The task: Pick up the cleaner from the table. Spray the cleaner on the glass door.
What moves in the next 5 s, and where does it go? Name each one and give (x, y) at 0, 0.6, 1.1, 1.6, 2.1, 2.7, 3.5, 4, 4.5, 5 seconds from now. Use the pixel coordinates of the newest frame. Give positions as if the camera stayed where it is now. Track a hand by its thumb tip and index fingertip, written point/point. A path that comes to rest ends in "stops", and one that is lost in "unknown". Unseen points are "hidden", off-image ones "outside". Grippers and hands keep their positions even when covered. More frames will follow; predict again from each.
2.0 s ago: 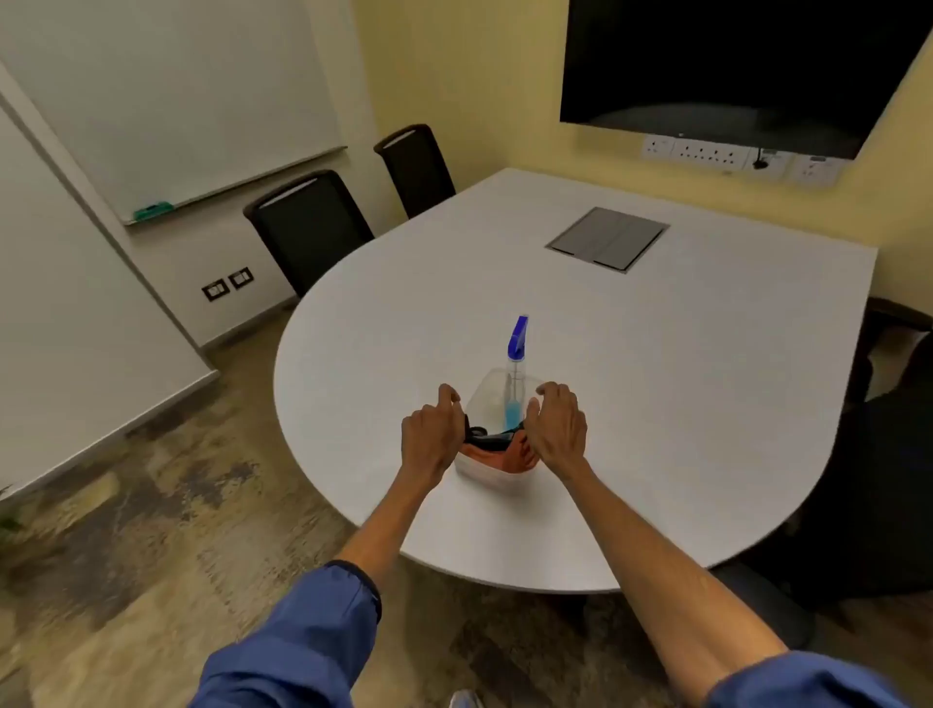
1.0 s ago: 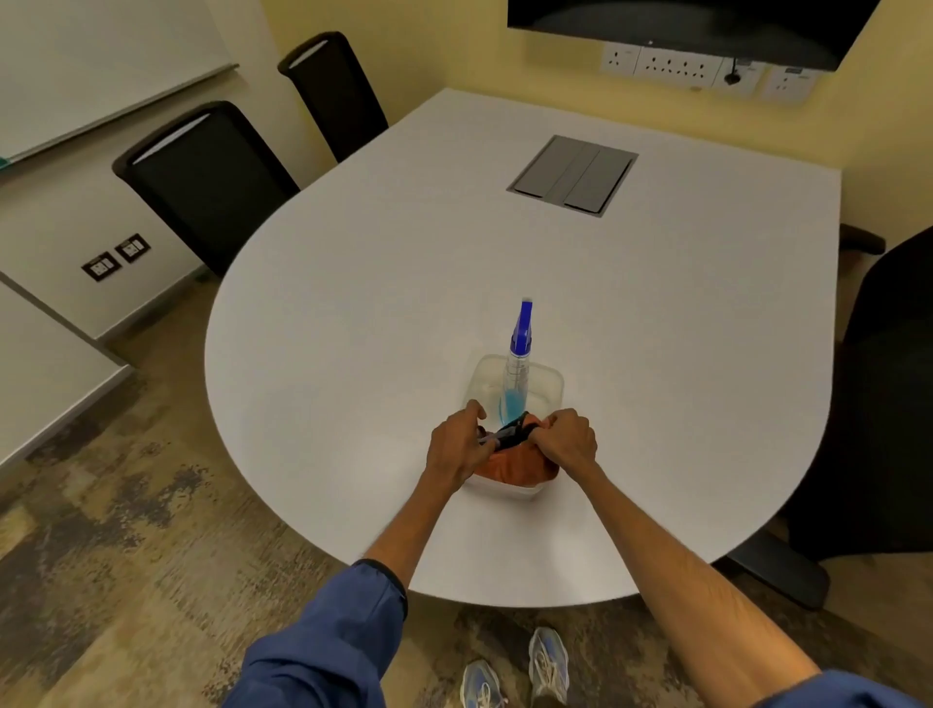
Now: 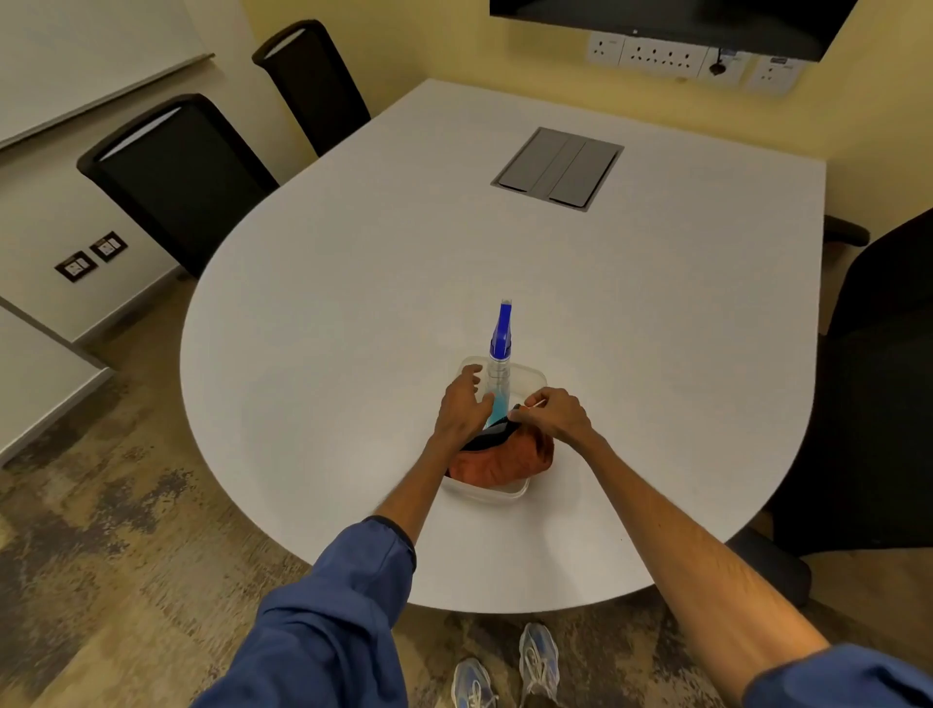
clear spray bottle with blue trigger: (499, 372) (499, 377) (475, 333) (384, 340) (261, 501) outside hidden hidden hidden hidden
left hand: (493, 392)/(479, 369) (489, 381)/(485, 359) (492, 349)/(465, 331) (403, 346)/(376, 334) (299, 507)/(254, 503) outside unknown
right hand: (507, 411)/(528, 408) (488, 371)/(508, 350) (461, 326)/(483, 305) (361, 329)/(382, 304) (221, 526)/(226, 476) outside unknown

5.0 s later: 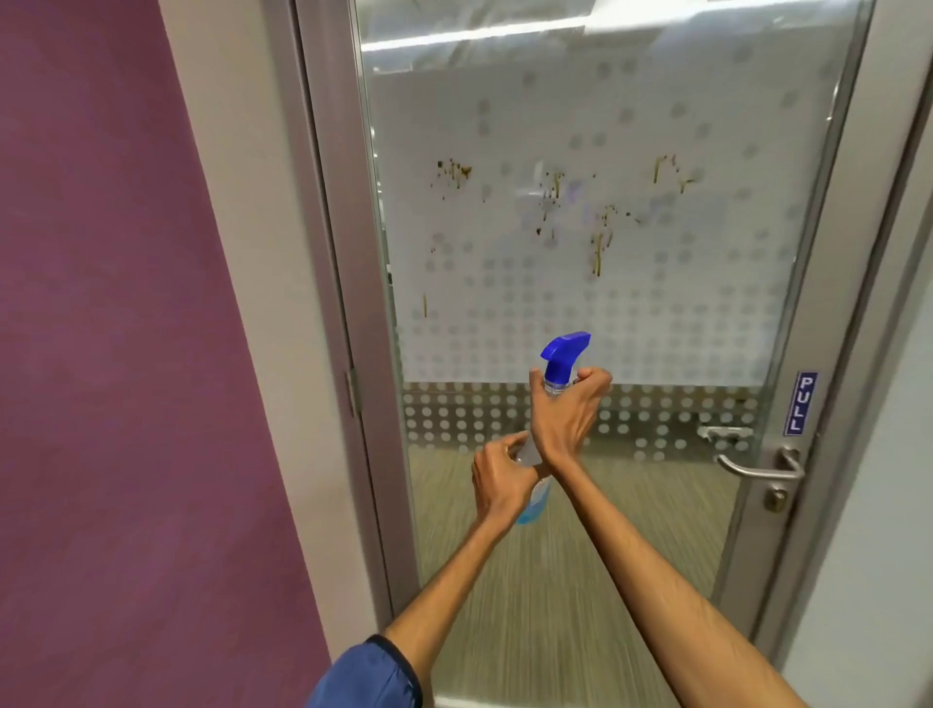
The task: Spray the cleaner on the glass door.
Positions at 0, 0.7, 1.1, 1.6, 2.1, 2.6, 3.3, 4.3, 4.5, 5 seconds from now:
clear spray bottle with blue trigger: (544, 432) (500, 307) (468, 290) (450, 262) (451, 215) (506, 208) (546, 225) (625, 222) (634, 217) (661, 240)
left hand: (550, 466)/(532, 437) (455, 305)/(446, 280) (403, 227)/(391, 198) (398, 190)/(383, 157) (399, 168)/(382, 135) (394, 167)/(380, 135) (455, 157)/(443, 121) (528, 146)/(512, 113) (528, 147)/(512, 114) (537, 158)/(523, 125)
right hand: (538, 376)/(575, 378) (477, 216)/(487, 244) (456, 209)/(458, 219) (433, 177)/(440, 199) (441, 126)/(442, 144) (516, 119)/(513, 134) (555, 128)/(556, 137) (624, 128)/(629, 141) (639, 131)/(641, 141) (675, 141)/(691, 147)

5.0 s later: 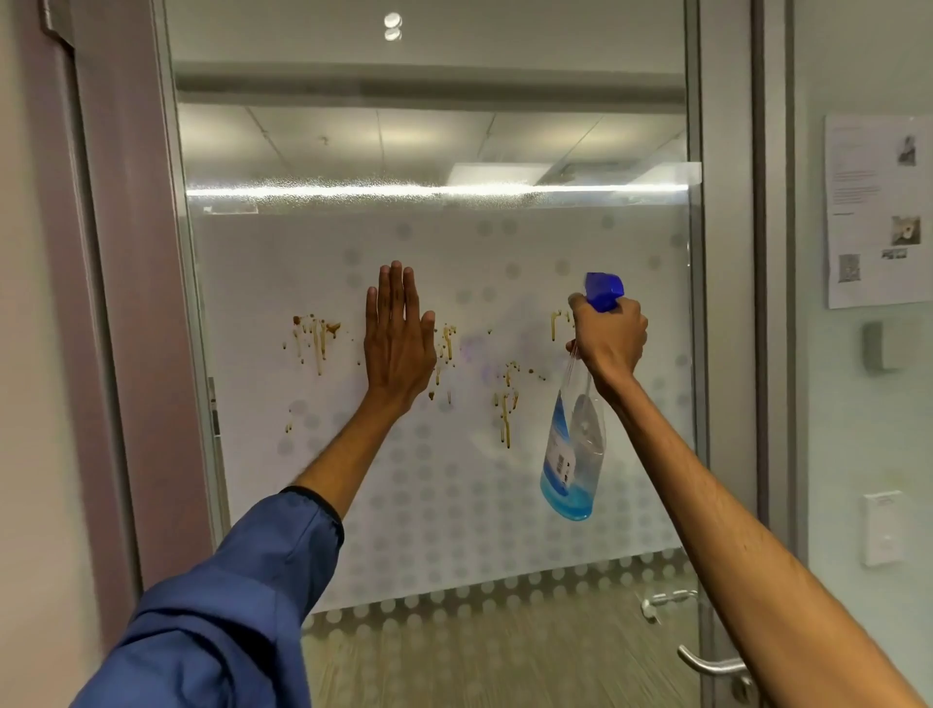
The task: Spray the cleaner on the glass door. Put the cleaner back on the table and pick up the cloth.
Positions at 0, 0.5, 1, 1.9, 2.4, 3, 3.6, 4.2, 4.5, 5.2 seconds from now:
clear spray bottle with blue trigger: (580, 404) (579, 499) (652, 619) hidden hidden hidden hidden hidden hidden hidden
left hand: (422, 311)/(402, 275) (460, 424)/(438, 383) (642, 582)/(629, 557) unknown
right hand: (575, 298)/(594, 305) (565, 390)/(575, 409) (627, 481)/(638, 519) unknown

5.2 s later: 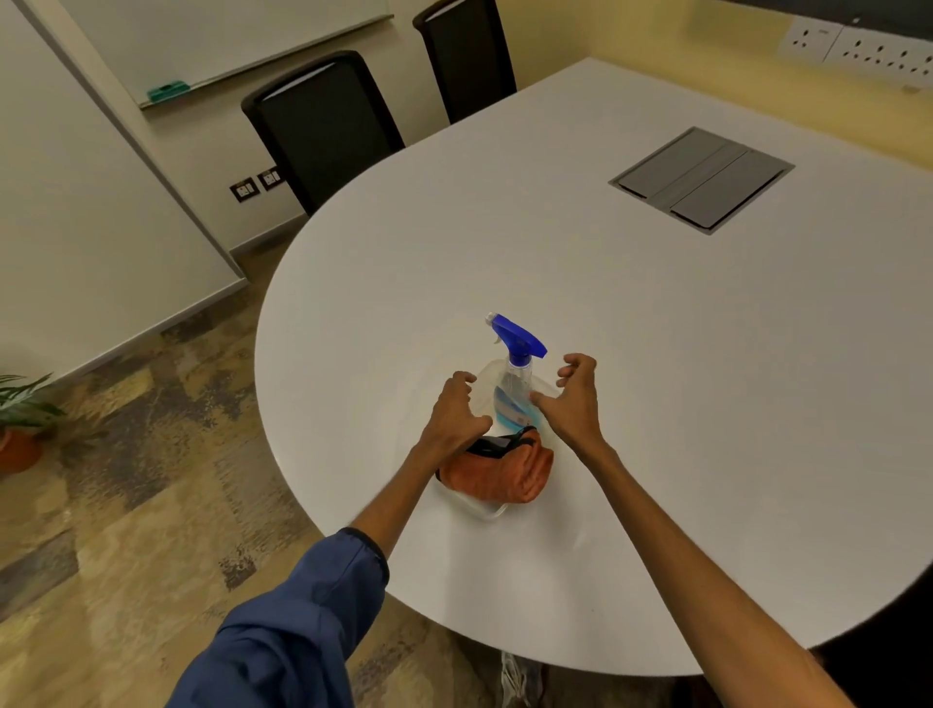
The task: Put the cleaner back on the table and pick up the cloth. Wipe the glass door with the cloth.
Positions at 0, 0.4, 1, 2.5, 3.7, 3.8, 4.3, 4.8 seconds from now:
left hand: (491, 423)/(473, 384) (506, 458)/(500, 441) (481, 465)/(478, 427) unknown
right hand: (525, 395)/(562, 362) (492, 447)/(536, 420) (496, 427)/(479, 407) unknown

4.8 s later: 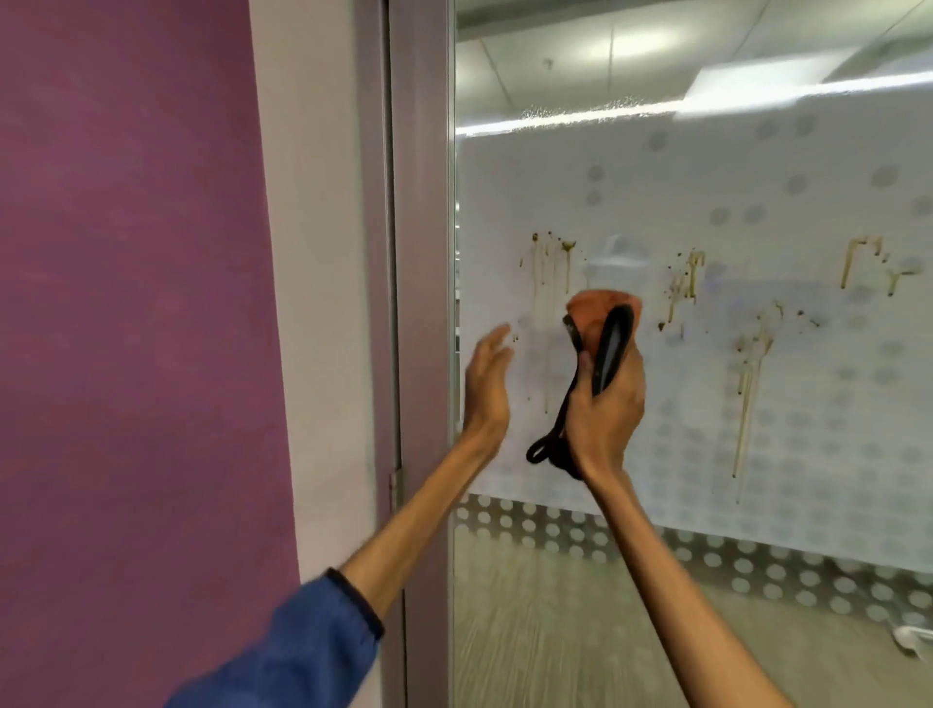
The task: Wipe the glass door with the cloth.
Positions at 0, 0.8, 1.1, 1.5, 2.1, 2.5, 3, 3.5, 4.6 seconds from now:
orange cloth with black trim: (598, 380) (597, 204) (609, 185) (620, 193) (607, 277) (584, 308) (548, 367) (563, 397) (592, 450)
left hand: (509, 348)/(515, 329) (473, 223)/(464, 185) (471, 223)/(461, 186) (471, 230)/(460, 195) (471, 250)/(460, 212) (472, 298)/(463, 261) (467, 302)/(459, 268) (468, 324)/(456, 290) (483, 386)/(476, 348)
right hand: (588, 352)/(619, 318) (543, 196)/(571, 144) (566, 173)/(594, 114) (583, 186)/(612, 126) (569, 277)/(585, 226) (550, 306)/(564, 256) (518, 363)/(530, 322) (536, 397)/(540, 355) (575, 459)/(578, 405)

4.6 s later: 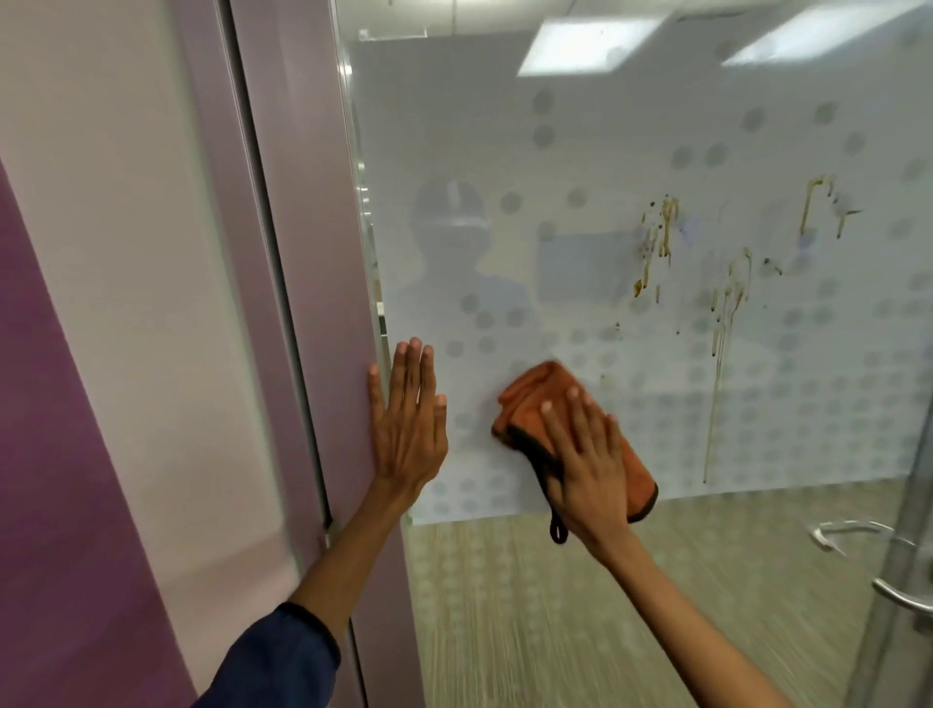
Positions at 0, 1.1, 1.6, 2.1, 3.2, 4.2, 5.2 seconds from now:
orange cloth with black trim: (574, 444) (633, 444) (650, 474) (702, 475) (734, 497) (664, 338) (711, 314)
left hand: (432, 394)/(416, 347) (486, 370)/(469, 322) (502, 376)/(478, 330) (575, 443)/(555, 402) (590, 451)/(575, 406) (542, 338)/(526, 290) (541, 281)/(519, 232)
right hand: (551, 456)/(553, 396) (603, 446)/(619, 393) (622, 482)/(639, 430) (672, 474)/(720, 432) (706, 489)/(740, 455) (636, 338)/(670, 281) (678, 296)/(735, 248)

